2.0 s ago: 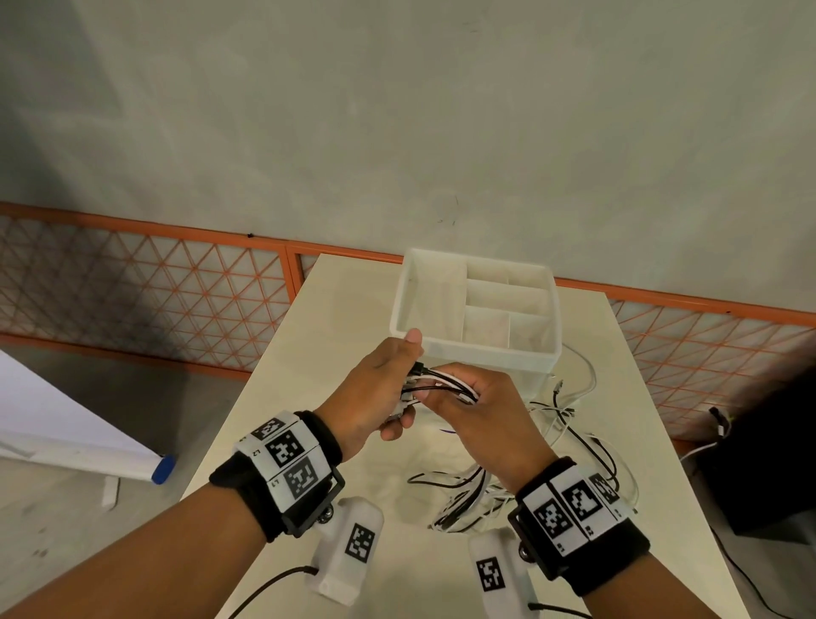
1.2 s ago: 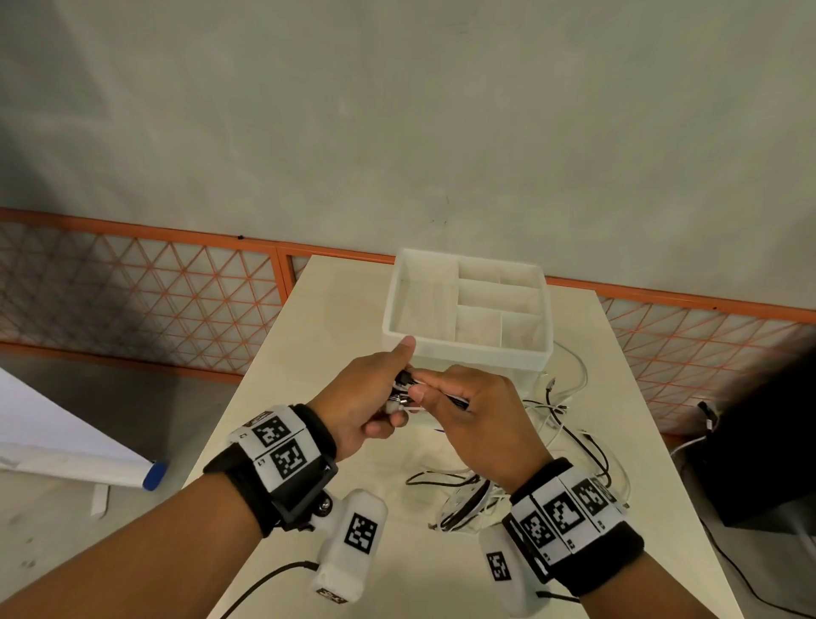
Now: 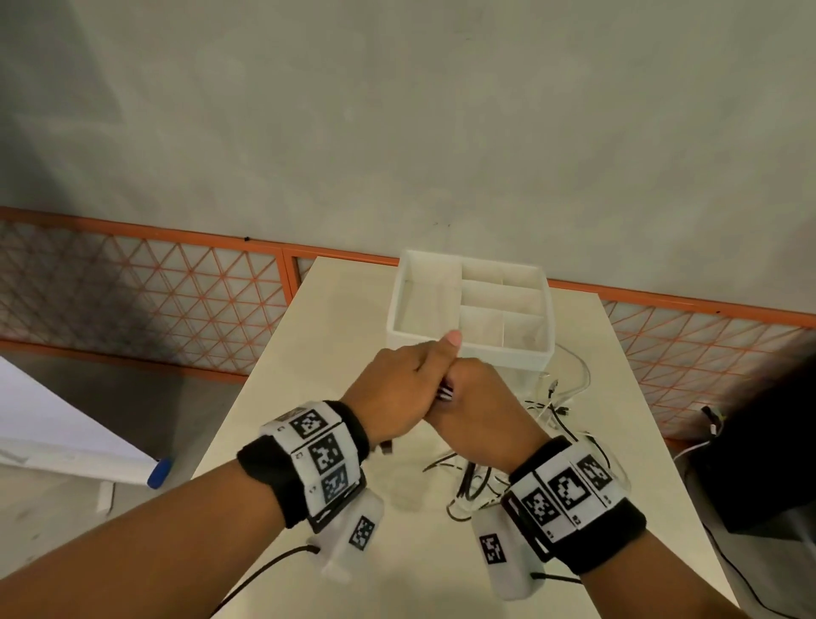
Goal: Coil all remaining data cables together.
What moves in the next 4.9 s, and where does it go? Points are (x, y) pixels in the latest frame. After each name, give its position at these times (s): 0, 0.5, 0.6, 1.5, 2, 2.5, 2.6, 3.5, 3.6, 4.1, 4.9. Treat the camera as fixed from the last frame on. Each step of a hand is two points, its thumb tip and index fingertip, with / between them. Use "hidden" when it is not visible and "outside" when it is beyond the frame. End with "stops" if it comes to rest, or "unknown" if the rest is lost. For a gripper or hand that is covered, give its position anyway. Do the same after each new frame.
bundle of black and white data cables: (445, 393) (429, 341) (434, 317) (415, 350) (350, 315) (365, 316) (383, 323) (386, 362) (390, 365) (402, 361) (416, 368)
left hand: (457, 335)/(456, 388) (384, 308)/(394, 350) (386, 299)/(409, 343) (444, 350)/(445, 383) (382, 263)/(379, 309) (401, 269)/(405, 314) (424, 284)/(422, 327) (412, 370)/(399, 390) (417, 372)/(408, 394) (448, 332)/(448, 384) (434, 389)/(439, 396)
right hand: (418, 399)/(407, 402) (494, 361)/(500, 402) (491, 346)/(475, 367) (422, 362)/(413, 302) (489, 416)/(508, 457) (426, 465)/(448, 375) (397, 446)/(412, 352) (463, 369)/(479, 397) (472, 360)/(473, 382) (425, 371)/(408, 373) (436, 351)/(413, 303)

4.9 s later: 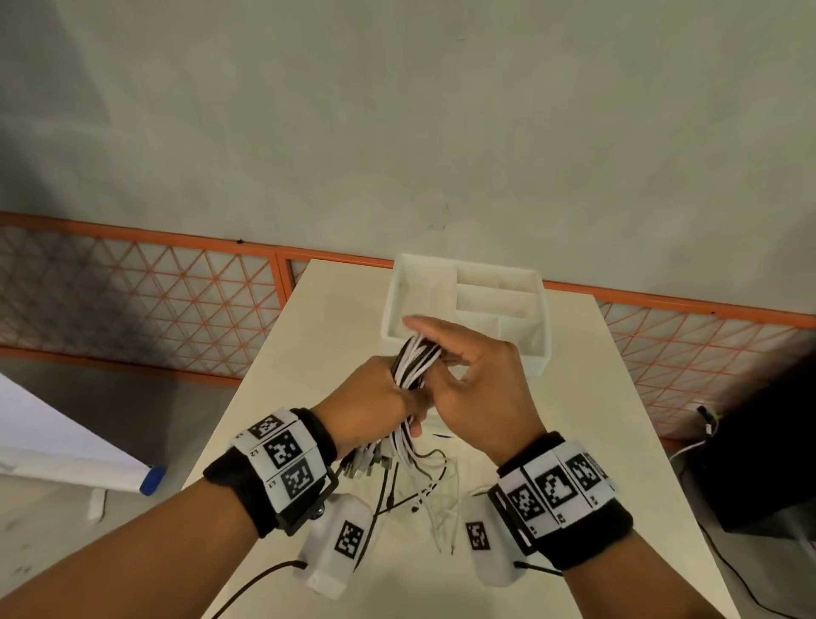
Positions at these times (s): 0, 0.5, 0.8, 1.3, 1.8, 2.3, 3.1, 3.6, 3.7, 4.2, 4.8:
bundle of black and white data cables: (411, 376) (388, 386) (437, 400) (388, 370) (389, 364) (394, 366) (396, 360) (395, 363) (397, 359) (357, 345) (400, 388)
left hand: (430, 398)/(435, 405) (436, 384)/(423, 393) (459, 437)/(431, 434) (416, 371)/(415, 376) (433, 355)/(415, 375) (440, 338)/(425, 366) (448, 334)/(442, 358) (447, 346)/(443, 361) (453, 345)/(446, 357) (397, 317)/(396, 324) (443, 384)/(438, 389)
right hand: (431, 359)/(407, 310) (438, 415)/(465, 443) (477, 399)/(486, 413) (465, 362)/(467, 382) (445, 371)/(494, 296) (465, 353)/(447, 364) (413, 392)/(390, 368) (418, 400)/(395, 376) (420, 395)/(397, 369) (436, 407)/(419, 410) (455, 365)/(440, 371)

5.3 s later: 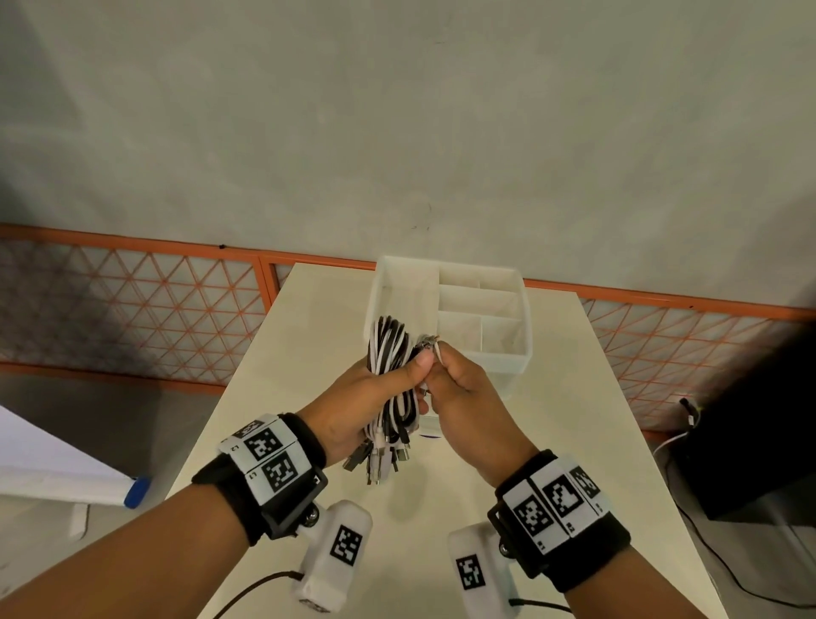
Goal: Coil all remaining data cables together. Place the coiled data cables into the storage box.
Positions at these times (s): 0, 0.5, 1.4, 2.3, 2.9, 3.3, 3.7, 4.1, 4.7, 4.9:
bundle of black and white data cables: (390, 389) (386, 395) (398, 398) (414, 381) (412, 386) (403, 384) (409, 409) (402, 412) (459, 420) (469, 425)
left hand: (433, 355)/(438, 376) (425, 365)/(431, 376) (445, 385)/(444, 389) (428, 386)/(428, 363) (435, 411)/(439, 378) (417, 407)/(407, 369) (429, 427)/(422, 408) (410, 424)/(407, 415) (430, 417)/(429, 410) (441, 405)/(438, 404)
right hand: (425, 356)/(416, 383) (406, 381)/(401, 398) (410, 405)/(415, 412) (398, 434)/(409, 347) (403, 443)/(408, 361) (373, 447)/(405, 356) (407, 457)/(410, 395) (399, 457)/(410, 399) (457, 454)/(469, 407) (465, 460)/(479, 412)

